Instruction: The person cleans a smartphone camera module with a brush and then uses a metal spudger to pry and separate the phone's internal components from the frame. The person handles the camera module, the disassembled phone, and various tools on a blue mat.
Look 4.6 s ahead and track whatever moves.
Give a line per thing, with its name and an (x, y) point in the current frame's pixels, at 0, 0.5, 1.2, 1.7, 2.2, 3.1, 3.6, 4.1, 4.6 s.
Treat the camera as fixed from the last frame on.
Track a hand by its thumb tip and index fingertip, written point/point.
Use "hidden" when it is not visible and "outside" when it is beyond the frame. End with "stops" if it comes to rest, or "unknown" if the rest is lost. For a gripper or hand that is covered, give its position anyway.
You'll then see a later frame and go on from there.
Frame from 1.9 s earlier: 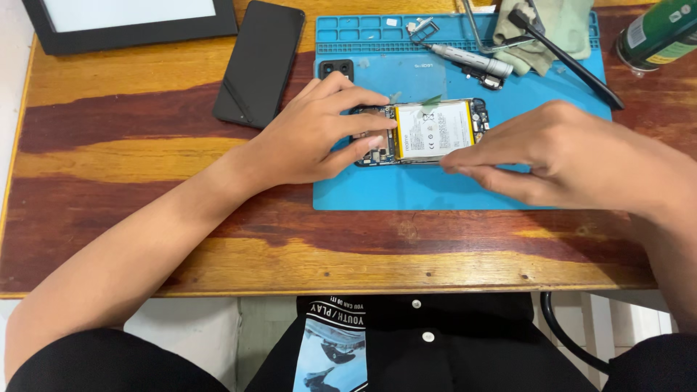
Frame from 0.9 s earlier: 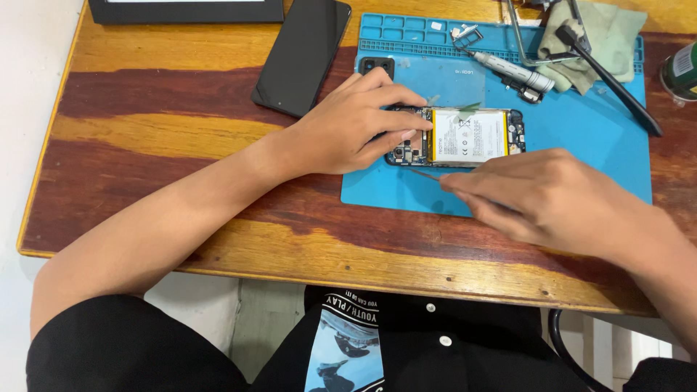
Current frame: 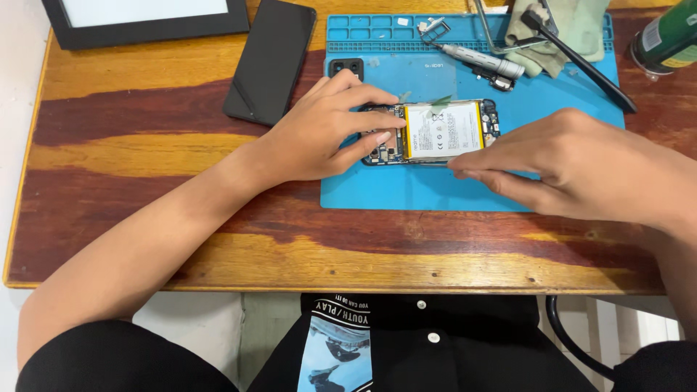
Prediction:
thin metal spudger: (485, 170) (495, 168) (479, 174) (480, 171) (475, 179) (462, 186) (448, 195) (471, 183) (477, 174)
left hand: (382, 142)/(399, 126) (381, 144)/(395, 127) (382, 144)/(396, 127) (382, 146)/(398, 129) (381, 144)/(399, 127) (382, 161)/(396, 127) (381, 170)/(396, 127) stops
right hand: (494, 183)/(465, 169) (502, 182)/(471, 169) (480, 187)/(454, 174) (476, 187)/(448, 171) (474, 192)/(448, 174) (461, 205)/(446, 183) (437, 208)/(421, 189) (471, 195)/(451, 181) (475, 191)/(451, 174)

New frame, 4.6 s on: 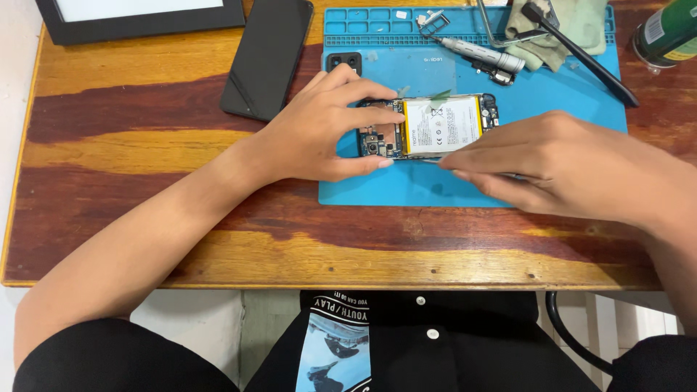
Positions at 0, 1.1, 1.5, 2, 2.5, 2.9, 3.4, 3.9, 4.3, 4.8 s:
disassembled phone with exposed white battery: (428, 126) (431, 124) (435, 124) (432, 122) (433, 124) (432, 123) (431, 125) (432, 125) (428, 138) (411, 146)
thin metal spudger: (477, 169) (517, 155) (523, 155) (512, 151) (547, 133) (548, 132) (539, 148) (537, 158) (568, 99) outside
left hand: (380, 167)/(396, 121) (382, 163)/(400, 119) (383, 160)/(405, 118) (383, 159)/(404, 115) (382, 160)/(404, 117) (381, 160)/(404, 116) (382, 164)/(403, 119) (382, 164)/(403, 120) (369, 169)/(401, 136) (339, 143)/(402, 128)
right hand: (476, 185)/(451, 169) (504, 170)/(482, 156) (506, 173)/(488, 157) (504, 164)/(484, 148) (539, 147)/(507, 135) (534, 147)/(507, 131) (527, 163)/(517, 153) (522, 168)/(519, 159) (516, 104)/(527, 102) (548, 318)/(536, 229)

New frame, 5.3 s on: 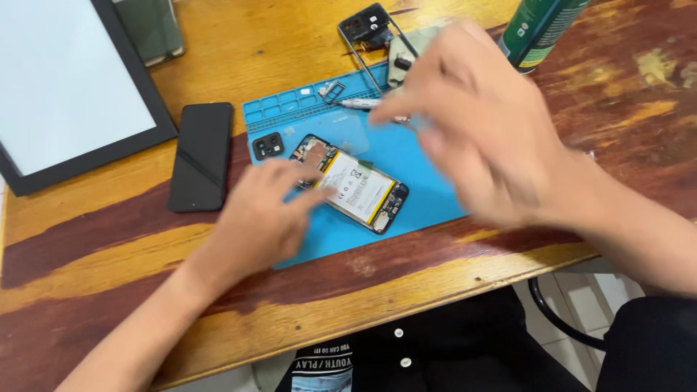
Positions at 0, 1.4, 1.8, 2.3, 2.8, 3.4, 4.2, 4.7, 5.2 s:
disassembled phone with exposed white battery: (350, 184) (344, 204) (353, 202) (359, 199) (357, 187) (349, 179) (357, 157) stops
thin metal spudger: (419, 109) (437, 100) (440, 99) (432, 102) (413, 113) (419, 118) (397, 172) (380, 194) (373, 200)
left hand: (300, 212)/(331, 189) (341, 254)/(393, 213) (359, 271)/(360, 142) (369, 270)/(363, 138) (347, 252)/(380, 163) (371, 226)/(353, 140) (298, 207)/(321, 152) (290, 199)/(324, 152) (298, 187)/(328, 152)
right hand: (428, 133)/(403, 112) (389, 88)/(384, 118) (394, 89)/(389, 115) (394, 110)/(397, 114) (392, 111)/(387, 115) (391, 116)/(390, 111) (376, 184)/(363, 173) (366, 207)/(351, 192) (360, 211)/(343, 197)

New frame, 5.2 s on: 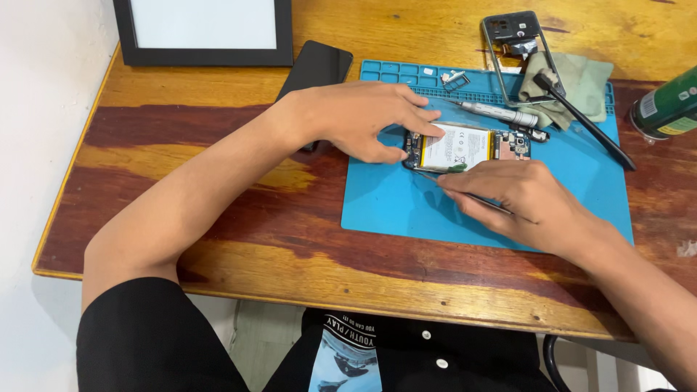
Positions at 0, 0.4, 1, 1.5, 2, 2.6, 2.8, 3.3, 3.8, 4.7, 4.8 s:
disassembled phone with exposed white battery: (467, 149) (467, 150) (470, 152) (469, 146) (469, 146) (470, 147) (469, 147) (472, 147) (465, 146) (439, 137) (439, 137)
thin metal spudger: (477, 198) (474, 202) (517, 185) (517, 180) (522, 180) (571, 170) (565, 168) (601, 158) (610, 165) (563, 150) (565, 149)
left hand: (397, 158)/(440, 136) (403, 166)/(442, 137) (413, 171)/(440, 135) (441, 151)/(433, 133) (439, 151)/(434, 134) (438, 150)/(437, 133) (438, 149)/(437, 134) (438, 149)/(437, 135) (420, 169)/(456, 135) (397, 145)/(448, 122) (398, 145)/(447, 123)
right hand: (458, 204)/(445, 185) (455, 209)/(443, 188) (493, 195)/(477, 179) (493, 190)/(475, 172) (510, 190)/(490, 177) (551, 184)/(524, 168) (542, 176)/(519, 162) (578, 172)/(557, 162) (586, 184)/(552, 167) (534, 163)/(526, 154) (536, 160)/(529, 153)

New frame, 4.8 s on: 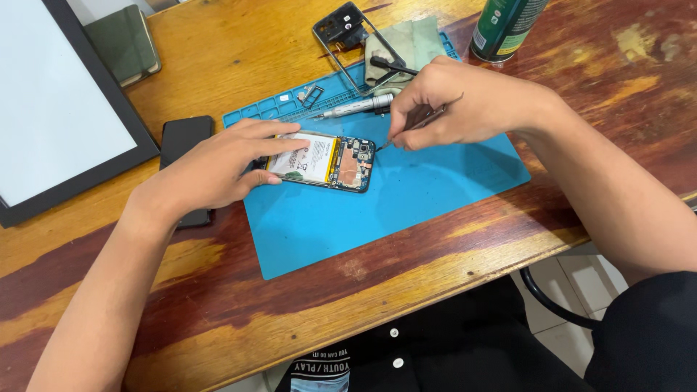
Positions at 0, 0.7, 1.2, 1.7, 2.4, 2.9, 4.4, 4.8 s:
thin metal spudger: (419, 124) (403, 166) (404, 160) (413, 154) (412, 156) (411, 153) (413, 158) (413, 159)
right hand: (400, 145)/(394, 140) (399, 177)/(395, 166) (399, 174)/(399, 162) (396, 173)/(396, 164) (400, 176)/(400, 164) (393, 171)/(393, 160) (396, 174)/(393, 166) (395, 176)/(394, 166)

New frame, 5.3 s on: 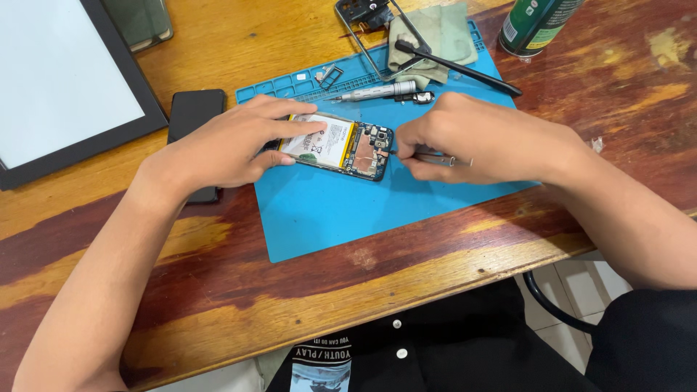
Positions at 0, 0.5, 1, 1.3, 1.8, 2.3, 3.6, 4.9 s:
thin metal spudger: (429, 158) (423, 161) (416, 169) (416, 190) (431, 137) (422, 158) (422, 164) (452, 94)
left hand: (289, 162)/(326, 127) (288, 163)/(326, 128) (287, 163)/(326, 128) (288, 164)/(326, 127) (289, 163)/(327, 128) (290, 163)/(326, 128) (288, 165)/(327, 128) (358, 184)/(337, 113)
right hand: (415, 171)/(409, 157) (407, 173)/(409, 165) (401, 177)/(398, 164) (393, 203)/(390, 197) (410, 156)/(412, 149) (404, 170)/(402, 159) (406, 171)/(400, 161) (417, 138)/(418, 132)

